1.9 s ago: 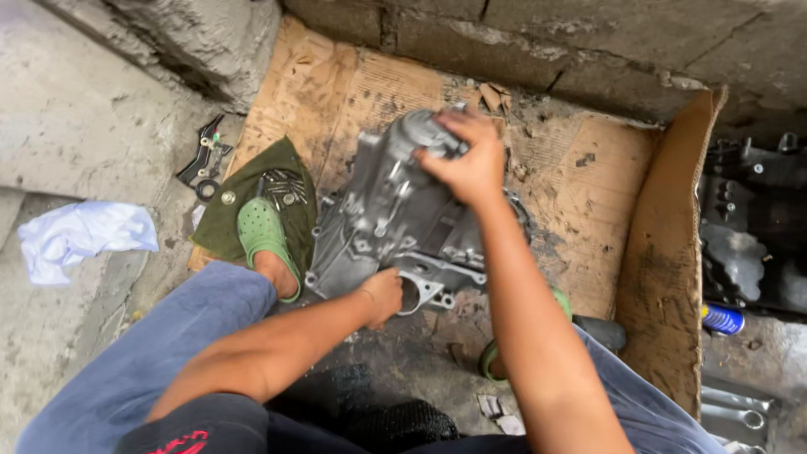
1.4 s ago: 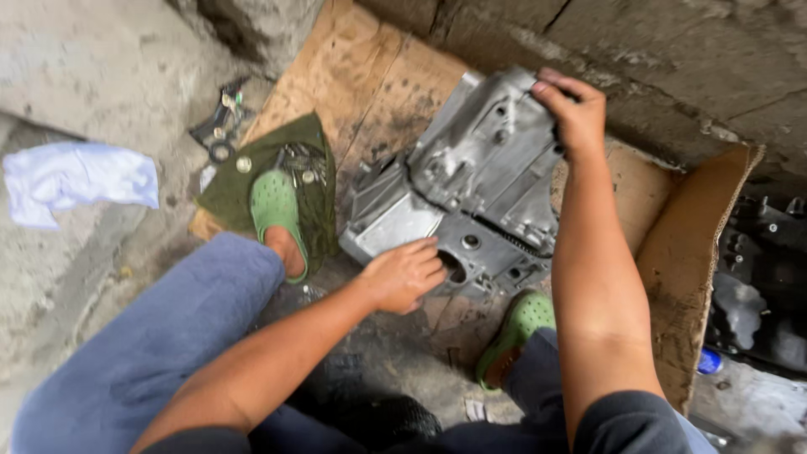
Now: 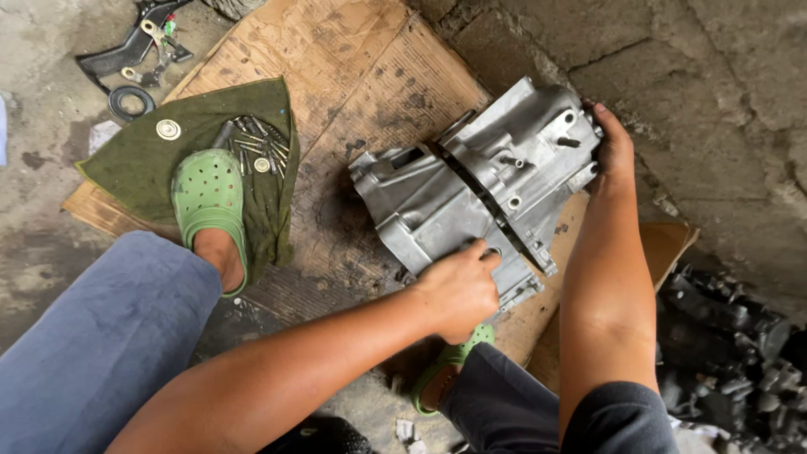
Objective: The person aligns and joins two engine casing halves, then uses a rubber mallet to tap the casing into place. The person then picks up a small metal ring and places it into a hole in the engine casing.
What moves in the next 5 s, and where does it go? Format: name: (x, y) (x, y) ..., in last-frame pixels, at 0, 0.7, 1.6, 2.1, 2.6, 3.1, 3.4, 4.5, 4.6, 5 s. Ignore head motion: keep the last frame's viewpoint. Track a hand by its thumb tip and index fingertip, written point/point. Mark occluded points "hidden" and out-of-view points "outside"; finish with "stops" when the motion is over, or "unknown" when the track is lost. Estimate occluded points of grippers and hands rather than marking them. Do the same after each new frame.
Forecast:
domed silver engine casing half: (523, 161) (519, 167) (510, 207) (530, 218) (516, 199) (516, 188) (514, 189) (506, 183) (507, 178) (519, 164)
silver engine casing half with round-holed flange: (441, 224) (441, 235) (424, 282) (410, 289) (428, 279) (452, 270) (448, 270) (442, 272) (446, 265) (462, 248)
left hand: (453, 324)/(455, 308) (452, 355)/(449, 295) (403, 361)/(425, 324) (392, 364)/(411, 331) (408, 352)/(428, 319) (425, 351)/(448, 308) (420, 353)/(446, 308) (409, 349)/(438, 305) (414, 346)/(443, 301) (441, 342)/(464, 282)
right hand: (601, 107)/(583, 106) (598, 115)/(587, 108) (569, 149)/(569, 142) (562, 166)/(564, 159) (570, 142)/(569, 138) (580, 126)/(576, 118) (579, 128)/(574, 121) (574, 127)/(570, 118) (576, 119)/(572, 111) (590, 107)/(580, 100)

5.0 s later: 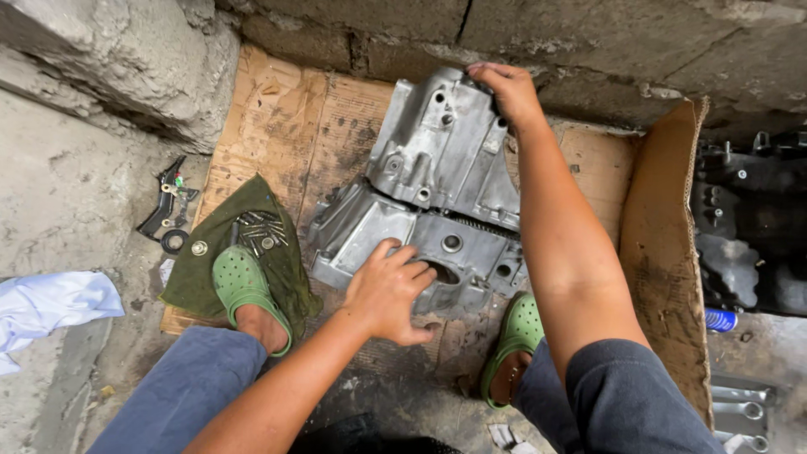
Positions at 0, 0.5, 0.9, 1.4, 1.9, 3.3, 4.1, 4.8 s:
domed silver engine casing half: (451, 149) (460, 140) (464, 145) (464, 154) (483, 155) (467, 149) (455, 142) (428, 182)
silver engine casing half with round-holed flange: (410, 246) (404, 235) (397, 243) (395, 252) (390, 255) (386, 259) (389, 251) (383, 280)
left hand: (427, 334)/(428, 273) (455, 325)/(431, 272) (448, 340)/(424, 287) (439, 354)/(424, 292) (442, 362)/(422, 325) (432, 346)/(425, 300) (449, 332)/(428, 285) (416, 333)/(401, 308)
right hand: (475, 71)/(468, 69) (495, 65)/(485, 64) (503, 67)/(493, 66) (505, 74)/(496, 71) (513, 59)/(519, 67) (472, 75)/(483, 75) (469, 59)/(481, 56) (457, 104)/(464, 86)

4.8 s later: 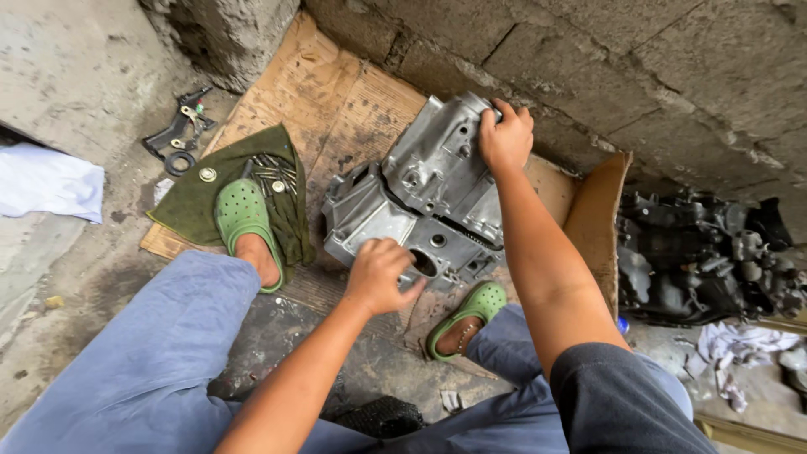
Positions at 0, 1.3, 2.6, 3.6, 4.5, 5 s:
domed silver engine casing half: (448, 166) (459, 168) (436, 196) (429, 197) (439, 188) (422, 215)
silver engine casing half with round-holed flange: (401, 233) (404, 235) (378, 256) (371, 253) (378, 246) (388, 286)
left hand: (422, 281)/(410, 261) (357, 219)/(357, 227) (323, 239)/(330, 249) (317, 237)/(319, 251) (325, 229)/(328, 241) (309, 223)/(284, 228)
right hand: (490, 110)/(495, 101) (508, 105)/(509, 112) (491, 145)/(495, 133) (488, 148)/(492, 133) (492, 133)/(498, 119) (439, 192)/(449, 172)

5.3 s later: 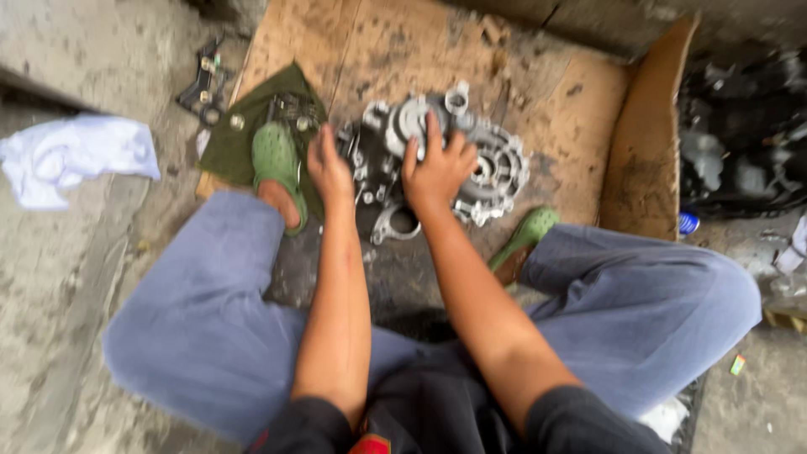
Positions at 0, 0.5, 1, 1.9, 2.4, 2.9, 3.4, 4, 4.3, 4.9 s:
domed silver engine casing half: (429, 149) (441, 160) (439, 164) (441, 161) (441, 153) (451, 153) (438, 152) (423, 157) (426, 161) (430, 160)
left hand: (321, 128)/(331, 124) (403, 111)/(384, 108) (400, 132)/(378, 124) (401, 131)/(381, 120) (404, 112)/(382, 107) (413, 113)/(389, 106) (412, 112)/(386, 108) (383, 200)/(369, 207) (386, 198)/(372, 205) (381, 203)/(371, 208)
right hand: (410, 142)/(428, 115) (536, 152)/(533, 163) (505, 177)/(519, 170) (505, 177)/(521, 168) (497, 155)/(522, 157) (678, 87)/(544, 134) (482, 145)/(489, 133) (434, 122)/(456, 96) (430, 124)/(442, 101) (432, 128)/(446, 104)

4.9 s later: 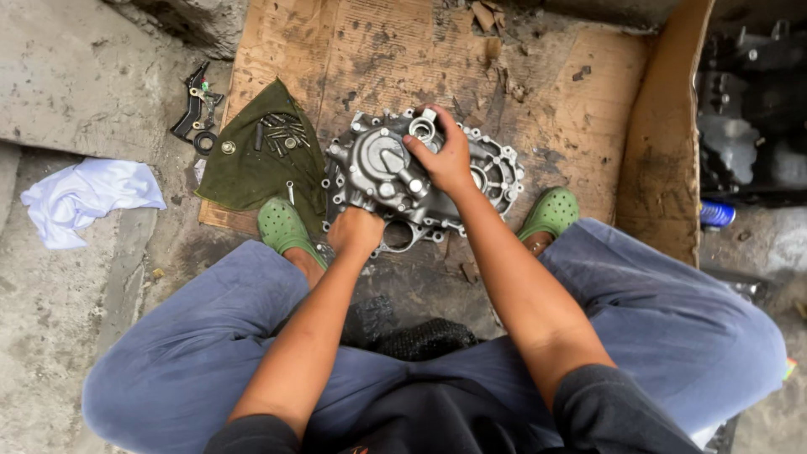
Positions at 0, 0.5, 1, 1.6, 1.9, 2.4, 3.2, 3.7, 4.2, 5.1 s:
domed silver engine casing half: (414, 170) (409, 177) (406, 176) (410, 180) (404, 177) (415, 181) (412, 182) (412, 181) (407, 178) (399, 180)
left hand: (371, 217)/(363, 221) (377, 231)/(368, 238) (379, 227)/(366, 239) (382, 233)/(373, 244) (371, 228)/(362, 235) (385, 228)/(369, 234) (376, 218)/(368, 228) (366, 219)/(362, 228) (357, 211)/(356, 211) (343, 224)/(346, 229)
right hand: (407, 141)/(421, 113) (411, 152)/(422, 123) (409, 152)/(421, 121) (409, 156)/(420, 124) (408, 148)/(423, 118) (478, 118)/(483, 111) (491, 141)/(504, 153) stops

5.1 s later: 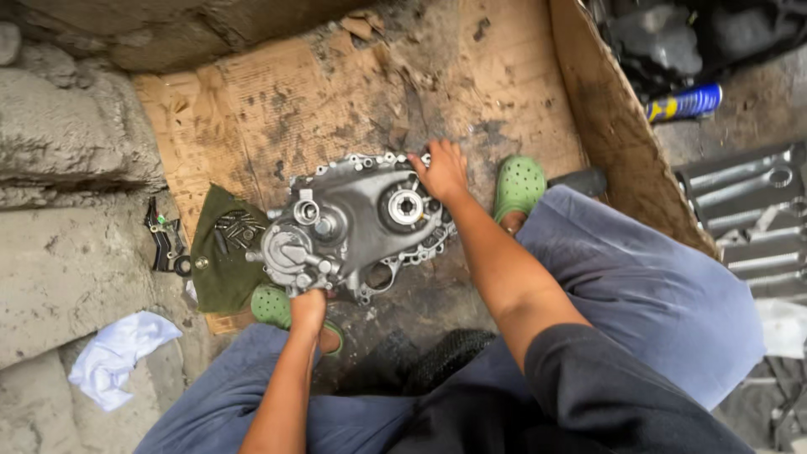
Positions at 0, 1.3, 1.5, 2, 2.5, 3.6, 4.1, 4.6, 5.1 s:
domed silver engine casing half: (347, 227) (356, 227) (358, 228) (357, 228) (360, 230) (353, 223) (346, 210) stops
left hand: (320, 288)/(327, 289) (334, 282)/(341, 294) (334, 286)/(334, 276) (330, 283)/(339, 284) (346, 294)/(344, 294) (333, 282)/(342, 282) (325, 267)/(329, 279) (320, 265)/(320, 280) (325, 267)/(326, 270)
right hand: (407, 155)/(425, 149) (396, 152)/(410, 153) (400, 154)/(414, 156) (405, 153)/(416, 155) (408, 154)/(419, 155) (400, 142)/(410, 144) (426, 141)/(431, 136) (425, 151)/(435, 147) (422, 159)/(434, 146)

